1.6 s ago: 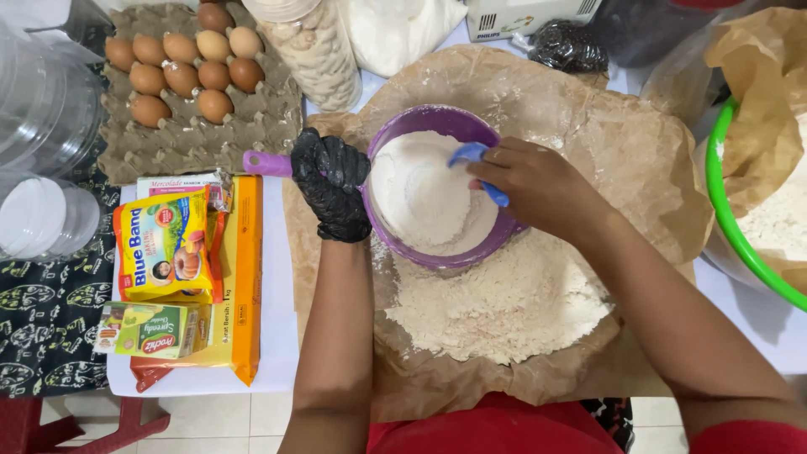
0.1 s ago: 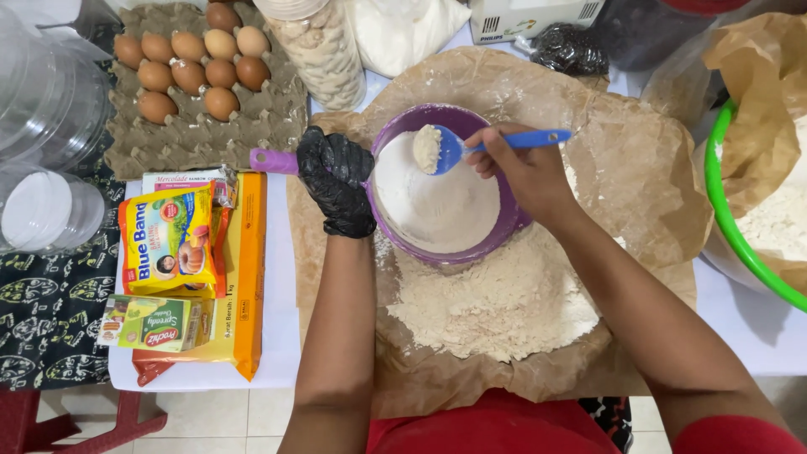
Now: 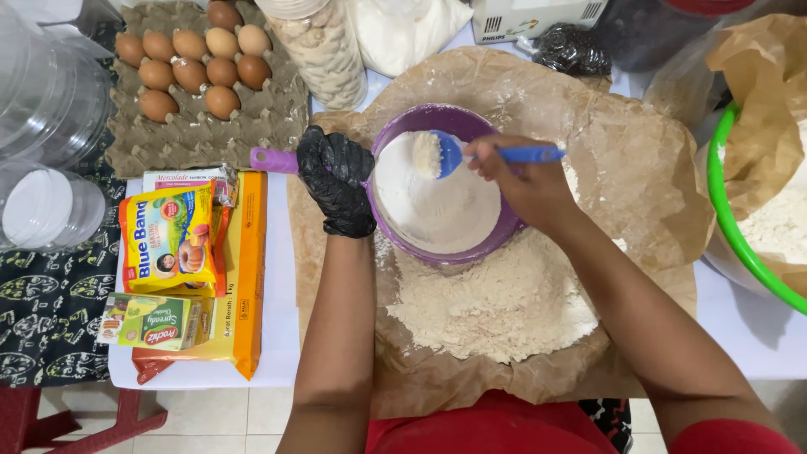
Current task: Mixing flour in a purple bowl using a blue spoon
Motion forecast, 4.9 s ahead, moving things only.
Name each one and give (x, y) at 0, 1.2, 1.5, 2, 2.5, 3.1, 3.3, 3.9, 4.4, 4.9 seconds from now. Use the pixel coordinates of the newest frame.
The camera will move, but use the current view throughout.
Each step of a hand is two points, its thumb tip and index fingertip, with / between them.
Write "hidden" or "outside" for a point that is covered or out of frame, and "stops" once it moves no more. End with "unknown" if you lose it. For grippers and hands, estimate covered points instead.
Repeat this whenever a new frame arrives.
blue plastic spoon: (487, 153) (482, 156) (487, 168) (472, 152) (458, 165) (489, 171) (467, 168) (488, 157) (464, 169) (513, 161)
right hand: (477, 148)/(467, 148) (504, 138)/(484, 160) (501, 143)/(484, 168) (489, 145)/(474, 159) (475, 157)/(464, 172) (497, 148)/(487, 166) (482, 157)/(472, 174) (495, 147)/(487, 165) (478, 156)/(466, 170) (523, 131)/(510, 155)

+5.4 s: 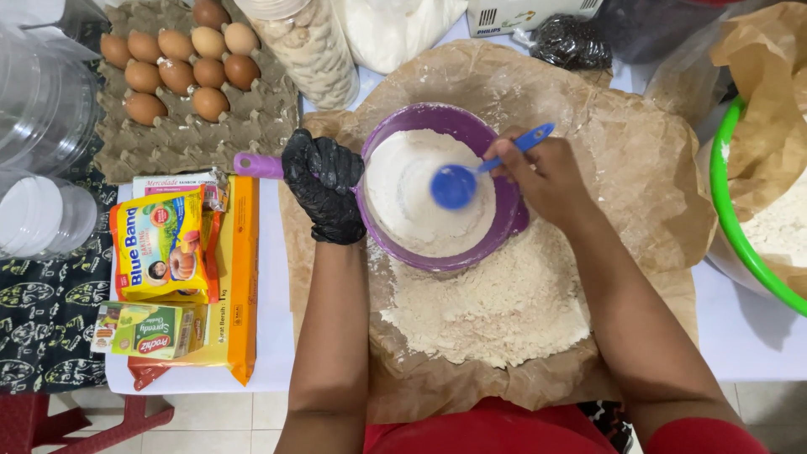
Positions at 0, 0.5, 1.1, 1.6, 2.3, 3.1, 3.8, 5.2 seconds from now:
blue plastic spoon: (489, 164) (441, 190) (491, 158) (484, 201) (464, 170) (462, 166) (473, 156) (516, 159)
right hand: (495, 143)/(487, 163) (451, 190)/(439, 189) (491, 161)/(481, 163) (482, 203)/(476, 208) (474, 170)/(463, 169) (475, 162)/(461, 168) (482, 162)/(468, 165) (522, 126)/(517, 152)

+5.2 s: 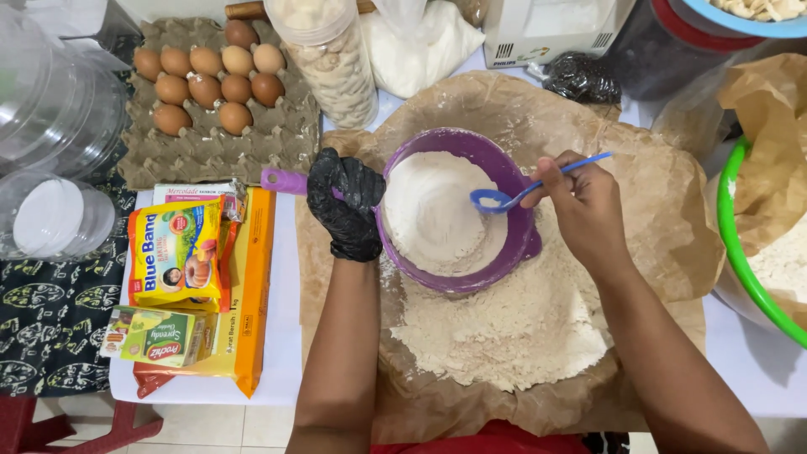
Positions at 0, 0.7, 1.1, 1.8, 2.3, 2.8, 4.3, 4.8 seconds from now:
blue plastic spoon: (532, 187) (428, 203) (480, 214) (473, 193) (478, 208) (492, 174) (444, 217) (510, 212)
right hand: (540, 156)/(533, 180) (426, 205)/(426, 210) (486, 203)/(477, 219) (494, 190)/(468, 187) (488, 188)/(471, 202) (497, 175)/(483, 172) (457, 225)/(439, 213) (517, 200)/(500, 208)

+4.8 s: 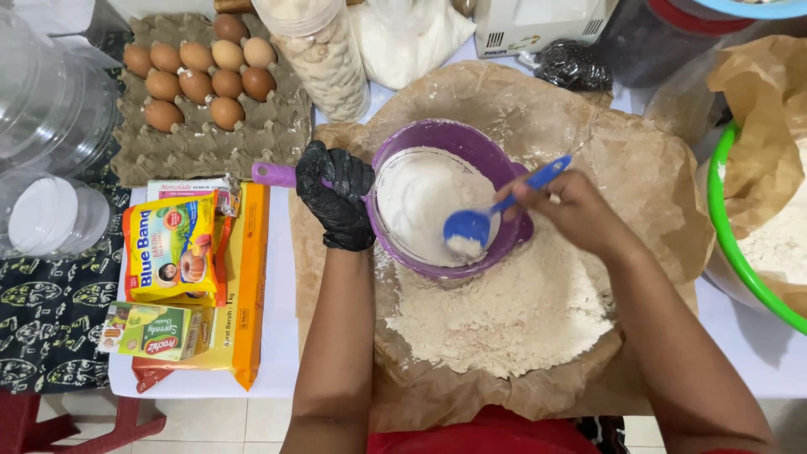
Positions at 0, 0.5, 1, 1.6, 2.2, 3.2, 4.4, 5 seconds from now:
blue plastic spoon: (504, 203) (487, 176) (498, 239) (461, 239) (463, 177) (492, 169) (484, 173) (466, 192)
right hand: (511, 190)/(494, 199) (509, 185)/(483, 185) (509, 257)/(496, 250) (456, 233)/(464, 254) (476, 156)/(454, 172) (511, 163)/(492, 168) (498, 166)/(486, 177) (484, 181)/(476, 190)

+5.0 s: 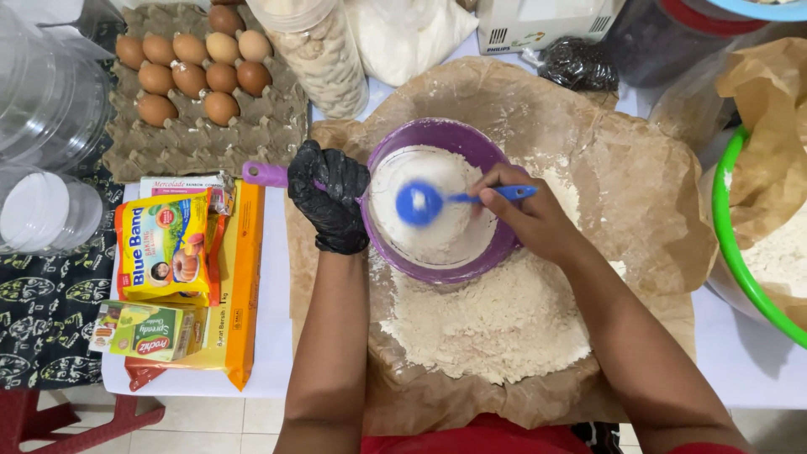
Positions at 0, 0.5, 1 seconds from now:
blue plastic spoon: (465, 198) (497, 191) (489, 178)
right hand: (485, 188)/(476, 196) (510, 171)/(498, 187) (505, 166)/(494, 179)

